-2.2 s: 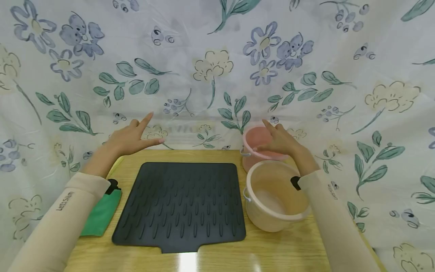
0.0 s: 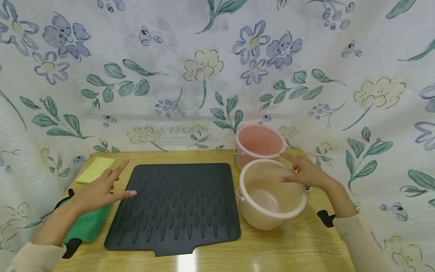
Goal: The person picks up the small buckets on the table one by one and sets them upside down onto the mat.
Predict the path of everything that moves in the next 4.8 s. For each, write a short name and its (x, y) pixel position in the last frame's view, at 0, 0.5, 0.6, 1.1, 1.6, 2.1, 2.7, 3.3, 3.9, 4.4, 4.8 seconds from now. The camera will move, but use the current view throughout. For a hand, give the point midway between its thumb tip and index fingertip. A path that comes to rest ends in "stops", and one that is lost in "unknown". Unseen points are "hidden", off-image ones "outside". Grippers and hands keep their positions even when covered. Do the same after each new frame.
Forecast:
cream plastic bucket: (271, 195) (271, 195) (271, 195) (271, 195) (271, 195) (271, 195) (270, 195) (268, 196) (264, 193) (257, 191) (250, 191)
left hand: (126, 175) (125, 186) (126, 188) (128, 198) (126, 206) (127, 217) (123, 223) stops
right hand: (275, 165) (279, 169) (280, 171) (282, 175) (287, 176) (290, 177) (289, 177) (287, 181) (290, 183) (285, 185) unknown

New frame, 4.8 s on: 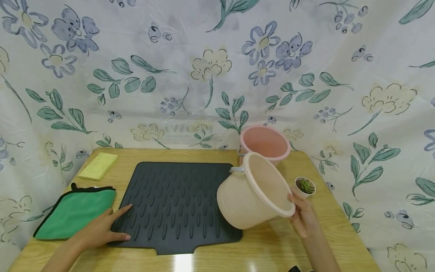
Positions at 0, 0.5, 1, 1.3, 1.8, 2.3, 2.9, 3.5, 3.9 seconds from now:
cream plastic bucket: (255, 193) (247, 192) (243, 192) (239, 191) (236, 189) (228, 187) (222, 187) (217, 188) (215, 189)
left hand: (126, 220) (126, 221) (132, 208) (142, 199) (145, 190) (150, 187) (161, 185) (167, 186) (170, 183)

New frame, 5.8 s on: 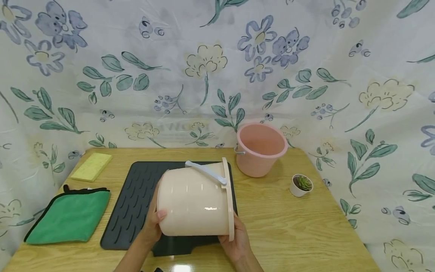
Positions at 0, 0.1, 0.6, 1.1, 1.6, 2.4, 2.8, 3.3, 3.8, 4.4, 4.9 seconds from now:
cream plastic bucket: (196, 201) (196, 201) (193, 195) (188, 195) (180, 197) (165, 195) (154, 195) (141, 198) (129, 197) (118, 200) (114, 200)
left hand: (163, 189) (162, 187) (157, 185) (152, 190) (149, 198) (144, 203) (135, 204) (122, 207) (113, 206) (104, 210) (98, 209)
right hand: (222, 209) (222, 211) (222, 212) (224, 204) (232, 202) (242, 196) (249, 192) (255, 187) (267, 176) (275, 170) (280, 166)

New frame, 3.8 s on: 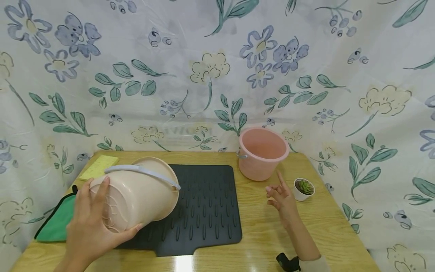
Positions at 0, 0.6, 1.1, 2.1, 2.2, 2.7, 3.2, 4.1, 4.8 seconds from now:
cream plastic bucket: (136, 195) (125, 198) (122, 198) (130, 194) (134, 194) (134, 194) (136, 193) stops
left hand: (120, 203) (112, 207) (107, 206) (122, 198) (122, 197) (124, 194) (129, 185) (137, 175) (139, 173)
right hand: (269, 179) (276, 172) (282, 169) (283, 152) stops

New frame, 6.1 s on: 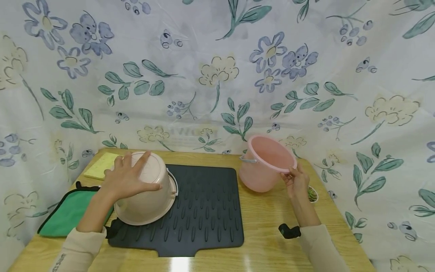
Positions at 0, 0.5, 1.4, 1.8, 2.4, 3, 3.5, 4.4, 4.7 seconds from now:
pink plastic bucket: (267, 164) (265, 164) (260, 168) (257, 170) (253, 175) (250, 178) (244, 180) (238, 185) (237, 185)
left hand: (150, 168) (151, 168) (151, 165) (152, 165) (151, 165) (151, 165) (151, 167) (174, 174) (179, 175)
right hand: (289, 163) (287, 163) (286, 169) (286, 174) (283, 182) (282, 187) (276, 194) (270, 199) (268, 200)

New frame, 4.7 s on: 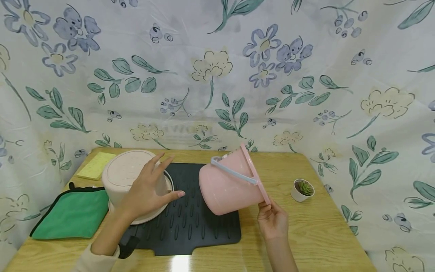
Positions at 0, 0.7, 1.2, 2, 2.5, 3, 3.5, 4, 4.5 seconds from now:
pink plastic bucket: (232, 182) (228, 184) (220, 185) (219, 188) (214, 189) (215, 189) (217, 190) (218, 189) (220, 181)
left hand: (173, 174) (181, 179) (182, 179) (181, 178) (176, 176) (178, 181) (179, 190) (188, 192) (192, 182)
right hand: (264, 196) (258, 198) (252, 200) (248, 206) (243, 208) (242, 210) (244, 212) (244, 216) (240, 208)

